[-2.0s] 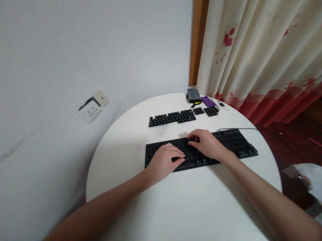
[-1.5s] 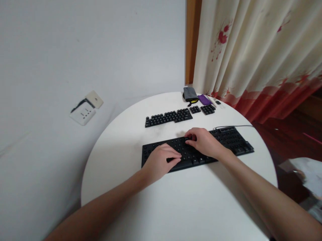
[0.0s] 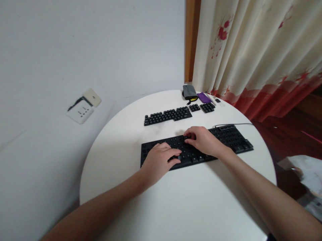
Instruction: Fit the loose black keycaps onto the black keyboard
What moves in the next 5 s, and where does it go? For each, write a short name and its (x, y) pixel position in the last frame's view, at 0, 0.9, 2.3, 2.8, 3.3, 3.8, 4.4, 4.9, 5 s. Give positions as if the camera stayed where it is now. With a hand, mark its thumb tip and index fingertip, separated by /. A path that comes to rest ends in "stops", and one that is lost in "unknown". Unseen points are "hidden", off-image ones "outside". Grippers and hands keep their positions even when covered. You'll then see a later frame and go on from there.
small black keycap: (186, 137) (185, 151) (184, 155) (185, 154) (182, 156) (183, 155) (183, 158) hidden hidden
left hand: (179, 160)/(181, 153) (179, 160)/(180, 156) (175, 159)/(181, 159) (175, 159)/(180, 160) (174, 158)/(182, 158) (174, 158)/(185, 159) (175, 159)/(184, 160) (174, 159)/(186, 158) (174, 159)/(186, 158)
right hand: (186, 141)/(185, 139) (188, 153)/(185, 152) (187, 158)/(185, 158) (187, 157)/(185, 157) (186, 158)/(183, 157) (186, 154)/(184, 157) (187, 155)/(187, 158) (187, 138)/(187, 141) (186, 139)/(187, 143)

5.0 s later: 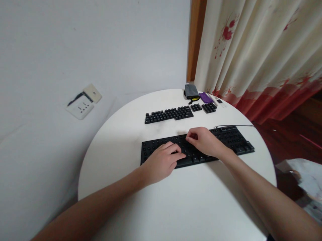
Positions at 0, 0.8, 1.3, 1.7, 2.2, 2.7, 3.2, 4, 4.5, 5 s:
small black keycap: hidden (179, 119) (178, 118) (179, 118) (179, 127) (179, 127) (182, 128) (192, 155) stops
small black keycap: hidden (181, 118) (181, 118) (181, 117) (181, 127) (182, 127) (188, 125) (195, 126) (194, 127) (194, 152)
left hand: (175, 158)/(187, 157) (164, 134)/(168, 132) (177, 118)/(179, 115) (179, 120)/(180, 117) (178, 128)/(183, 126) (180, 130)/(182, 128) (184, 132)/(185, 127) (192, 156)/(194, 155) (191, 157)/(194, 158) (191, 158)/(194, 158)
right hand: (187, 138)/(188, 142) (192, 132)/(192, 136) (196, 128)/(196, 132) (197, 126)/(197, 130) (196, 127)/(196, 131) (184, 129)/(182, 130) (188, 125)/(186, 125) (193, 126)/(193, 127) (193, 128)/(192, 128) (198, 153)/(193, 153)

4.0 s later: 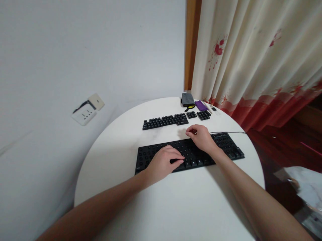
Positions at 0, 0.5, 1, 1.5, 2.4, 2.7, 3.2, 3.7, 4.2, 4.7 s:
small black keycap: (188, 133) (187, 134) (185, 157) (185, 159) (186, 157) (186, 157) (187, 159) (185, 161) hidden hidden
right hand: (187, 133)/(187, 134) (186, 134)/(186, 135) (190, 158)/(185, 159) (189, 160)/(185, 161) (189, 157)/(190, 156) (189, 158)/(190, 157) (190, 158)/(191, 158) (189, 157)/(190, 157) (190, 141)/(189, 145) (187, 132)/(185, 129)

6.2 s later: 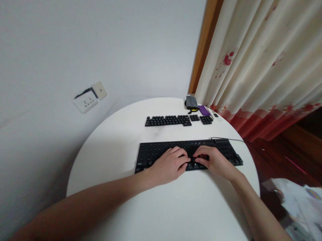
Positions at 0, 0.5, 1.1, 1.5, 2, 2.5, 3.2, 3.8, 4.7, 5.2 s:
wide black keycap: (187, 125) (187, 125) (187, 125) (187, 125) (188, 130) (200, 146) (200, 158) (200, 158) (203, 156) (203, 156)
left hand: (187, 165)/(191, 161) (187, 165)/(192, 161) (187, 164)/(193, 159) (187, 165)/(193, 160) (188, 171)/(195, 161) stops
right hand: (196, 159)/(194, 159) (196, 160)/(193, 163) (200, 150)/(195, 148) (192, 128)/(189, 126) (190, 128)/(188, 130) (202, 147)/(199, 146) (204, 159)/(198, 159) (203, 167)/(199, 158) (224, 159)/(219, 151) (249, 159)/(245, 155)

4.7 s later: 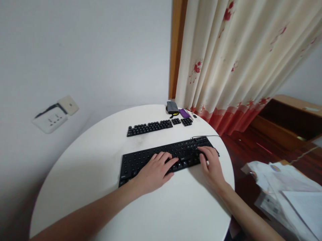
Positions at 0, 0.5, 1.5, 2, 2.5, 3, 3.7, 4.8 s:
small black keycap: hidden (185, 125) (185, 125) (187, 125) (186, 128) (204, 151) (206, 153) hidden
small black keycap: hidden (189, 124) (189, 124) (190, 125) (192, 128) (205, 133) (207, 151) hidden
left hand: (172, 173)/(178, 161) (173, 172)/(179, 160) (185, 125)/(185, 124) (187, 126)/(187, 125) (187, 127)/(187, 128) (206, 149)/(208, 152) (209, 154)/(206, 154) (169, 158)/(177, 161)
right hand: (202, 155)/(198, 149) (222, 151)/(219, 148) (194, 125)/(191, 122) (191, 125)/(188, 125) (193, 128)/(192, 129) (208, 132)/(206, 133) (210, 151)/(208, 152) (193, 124)/(194, 125)

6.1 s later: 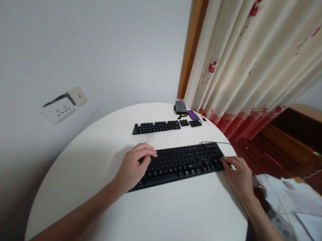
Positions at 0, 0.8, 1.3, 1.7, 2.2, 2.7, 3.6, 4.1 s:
left hand: (148, 155)/(156, 159) (148, 155)/(156, 159) (147, 154)/(155, 158) (140, 147)/(146, 150) (133, 148)/(135, 151) (134, 147)/(132, 155) (124, 132)/(129, 129) (133, 135)/(135, 132)
right hand: (223, 160)/(221, 160) (224, 161)/(222, 160) (223, 161)/(223, 165) (226, 161)/(222, 160) (223, 164)/(221, 161) (222, 165)/(220, 160) (210, 174)/(211, 159) (222, 168)/(220, 160)

